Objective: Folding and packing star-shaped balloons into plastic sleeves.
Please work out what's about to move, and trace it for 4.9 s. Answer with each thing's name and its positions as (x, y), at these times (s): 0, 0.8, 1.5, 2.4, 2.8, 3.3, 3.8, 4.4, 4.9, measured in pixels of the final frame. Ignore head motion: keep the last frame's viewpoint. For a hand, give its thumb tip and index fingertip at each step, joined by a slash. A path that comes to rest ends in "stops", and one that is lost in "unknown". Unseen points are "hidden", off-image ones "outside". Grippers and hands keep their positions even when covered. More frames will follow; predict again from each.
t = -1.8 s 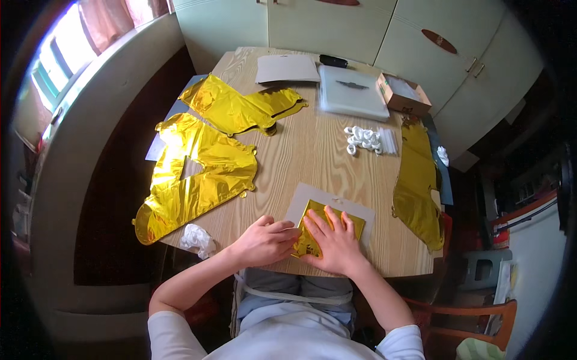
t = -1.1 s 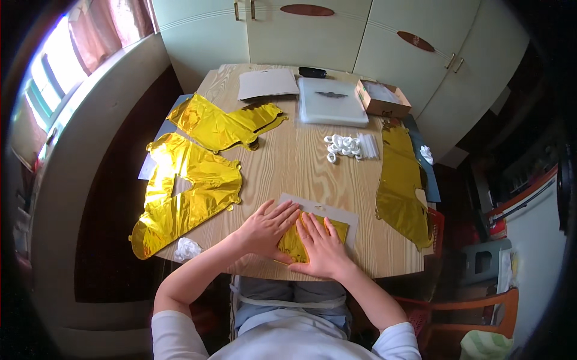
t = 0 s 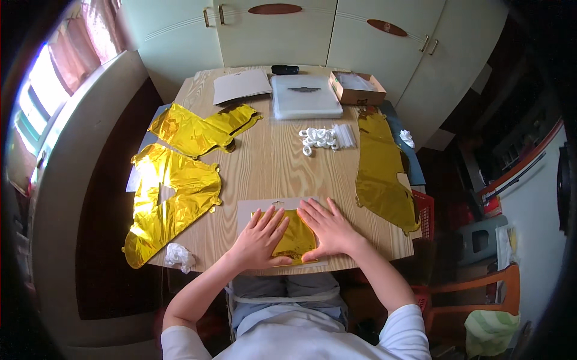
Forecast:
folded gold foil balloon: (288, 236) (276, 258) (277, 273) (235, 273) (252, 271) (276, 277) (275, 272) (273, 265) (274, 262)
cardboard backing card: (281, 231) (275, 253) (275, 265) (233, 266) (249, 266) (272, 271) (272, 267) (272, 258) (273, 256)
clear plastic sleeve with printed warning: hidden hidden (307, 98) (300, 188) (304, 198) (286, 200) (284, 206) (278, 214) (275, 228)
left hand: (292, 259)/(286, 218) (271, 285)/(278, 280) (268, 293)/(257, 282) (233, 294)/(234, 286) (250, 292)/(249, 283) (273, 297)/(276, 291) (269, 291)/(276, 289) (269, 284)/(276, 283) (268, 281)/(274, 278)
right hand: (304, 258)/(302, 207) (295, 280)/(298, 231) (308, 111)/(308, 101) (289, 223)/(289, 210) (291, 227)/(292, 223) (282, 233)/(285, 233) (283, 239)/(285, 240) (286, 249)/(285, 247) (291, 263)/(292, 262)

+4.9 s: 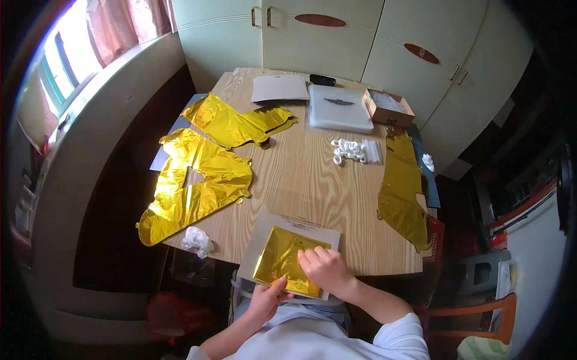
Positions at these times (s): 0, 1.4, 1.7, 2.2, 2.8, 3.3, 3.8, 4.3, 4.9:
folded gold foil balloon: (290, 260) (297, 249) (301, 247) (301, 247) (304, 243) (303, 240) (305, 238) (304, 233) (304, 233)
cardboard backing card: (290, 255) (294, 244) (298, 243) (297, 244) (299, 239) (299, 233) (301, 232) stops
clear plastic sleeve with printed warning: (298, 227) (297, 238) (300, 238) (299, 240) (301, 237) (300, 232) stops
left hand: (282, 278)/(288, 276) (278, 281)/(290, 282) (285, 283)/(297, 282) (290, 280)/(298, 281) (288, 279)/(300, 280) (290, 279)/(301, 277) (279, 266)/(286, 254) (276, 263)/(284, 252) (272, 267)/(281, 253)
right hand: (308, 262)/(310, 262) (295, 281)/(292, 263) (297, 275)/(293, 259) (306, 282)/(298, 270) (304, 278)/(300, 264) (304, 269)/(304, 254) (320, 270)/(316, 259) (325, 267)/(320, 258) (327, 268)/(320, 259)

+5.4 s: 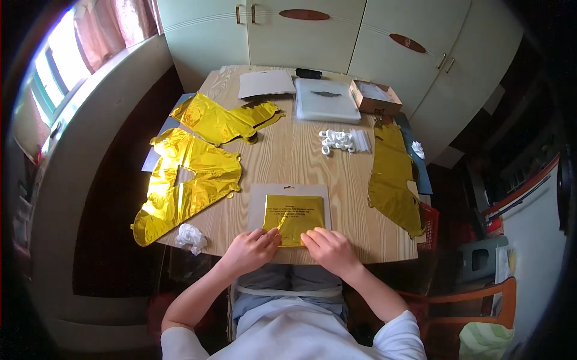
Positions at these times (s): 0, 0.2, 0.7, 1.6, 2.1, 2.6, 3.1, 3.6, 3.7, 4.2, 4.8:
folded gold foil balloon: (294, 220) (294, 216) (296, 209) (294, 212) (292, 215) stops
clear plastic straw: hidden hidden hidden hidden hidden hidden hidden hidden hidden (365, 144) (357, 163)
left hand: (271, 250)/(277, 236) (273, 240)/(279, 225) (264, 221)/(269, 208) (264, 214)/(267, 206) (265, 223)/(266, 216) (266, 249)/(267, 231) (288, 234)/(293, 209) (294, 244)/(291, 208) stops
right hand: (312, 244)/(307, 235) (313, 238)/(310, 231) (344, 161)/(343, 159) (333, 188)/(329, 184) (315, 242)/(309, 228) (314, 255)/(312, 243) (320, 252)/(316, 239) (371, 147)/(373, 149) (367, 142)/(372, 145) (363, 143)/(368, 147) (359, 170)/(362, 168)

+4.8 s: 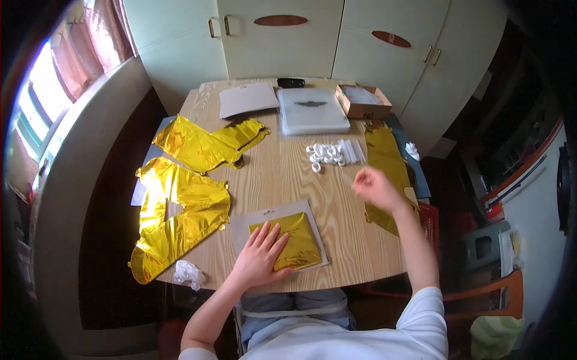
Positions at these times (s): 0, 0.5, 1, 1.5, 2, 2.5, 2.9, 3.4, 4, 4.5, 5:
folded gold foil balloon: (287, 243) (286, 242) (286, 242) (285, 242) (284, 243) (284, 244) (287, 245) (300, 239) (300, 238) (301, 239) (302, 249)
cardboard backing card: (279, 238) (280, 237) (280, 237) (279, 237) (278, 238) (278, 240) (281, 242) (294, 236) (293, 235) (294, 236) (296, 246)
clear plastic sleeve with printed warning: (279, 238) (280, 239) (280, 238) (279, 239) (278, 239) (278, 241) (281, 242) (294, 238) (294, 237) (294, 237) (296, 246)
clear plastic straw: (350, 180) (316, 274) (324, 257) (321, 251) (316, 235) (320, 236) (320, 236) hidden hidden hidden hidden
right hand: (352, 185)/(355, 183) (324, 285)/(324, 282) (327, 273)/(329, 267) (325, 275)/(322, 261) (320, 266)/(319, 256) (324, 266)/(320, 259) (326, 270)/(320, 260) (285, 295)/(282, 288) (276, 289)/(276, 287) (294, 291)/(294, 291) (411, 251)/(410, 252)

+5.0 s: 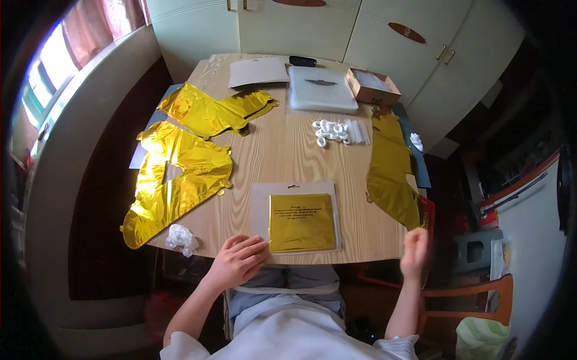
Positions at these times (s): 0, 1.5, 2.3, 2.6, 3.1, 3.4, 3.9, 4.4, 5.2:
folded gold foil balloon: (301, 222) (299, 225) (301, 221) (301, 222) (299, 245) (297, 248) (304, 235) (298, 225) (348, 300)
cardboard backing card: (296, 218) (294, 220) (295, 218) (296, 217) (294, 240) (292, 243) (300, 233) (295, 221) (346, 294)
clear plastic sleeve with printed warning: (296, 219) (294, 220) (295, 218) (296, 217) (294, 240) (292, 243) (300, 233) (295, 221) (346, 294)
left hand: (260, 263)/(267, 252) (256, 244)/(254, 247) (307, 274)/(307, 247) (293, 274)/(283, 240) (265, 282)/(258, 265) (254, 274)/(256, 267) (251, 245)/(253, 237) (262, 234)/(264, 228) (321, 286)/(321, 286)
right hand: (410, 236)/(409, 236) (334, 247)/(341, 251) (322, 259)/(315, 248) (329, 259)/(320, 248) (335, 252)/(344, 237) (327, 260)/(338, 242) (342, 239)/(347, 231) (328, 238)/(336, 231) (382, 291)/(372, 284)

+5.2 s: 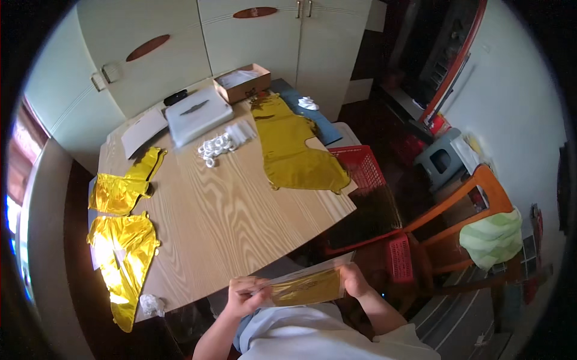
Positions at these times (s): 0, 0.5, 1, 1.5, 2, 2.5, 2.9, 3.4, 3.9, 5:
folded gold foil balloon: (305, 288) (368, 237) hidden hidden hidden hidden hidden hidden hidden hidden
cardboard backing card: (299, 284) (368, 237) hidden hidden hidden hidden hidden hidden hidden hidden
clear plastic sleeve with printed warning: (299, 284) (368, 237) hidden hidden hidden hidden hidden hidden hidden hidden
left hand: (268, 290)/(269, 289) (329, 299)/(338, 278) (304, 301)/(309, 288) (302, 299)/(304, 289) (301, 298)/(302, 290) (298, 298)/(298, 291) (300, 298)/(299, 290) (315, 295)/(313, 288) (183, 317)/(187, 316) (163, 241)/(142, 227)
right hand: (338, 262)/(325, 261) (375, 242)/(374, 233) (364, 201)/(367, 195) (360, 192)/(363, 188) (364, 217)/(367, 212) (378, 207)/(378, 208) (366, 209)/(368, 210) (301, 279)/(304, 283) outside (421, 338)/outside

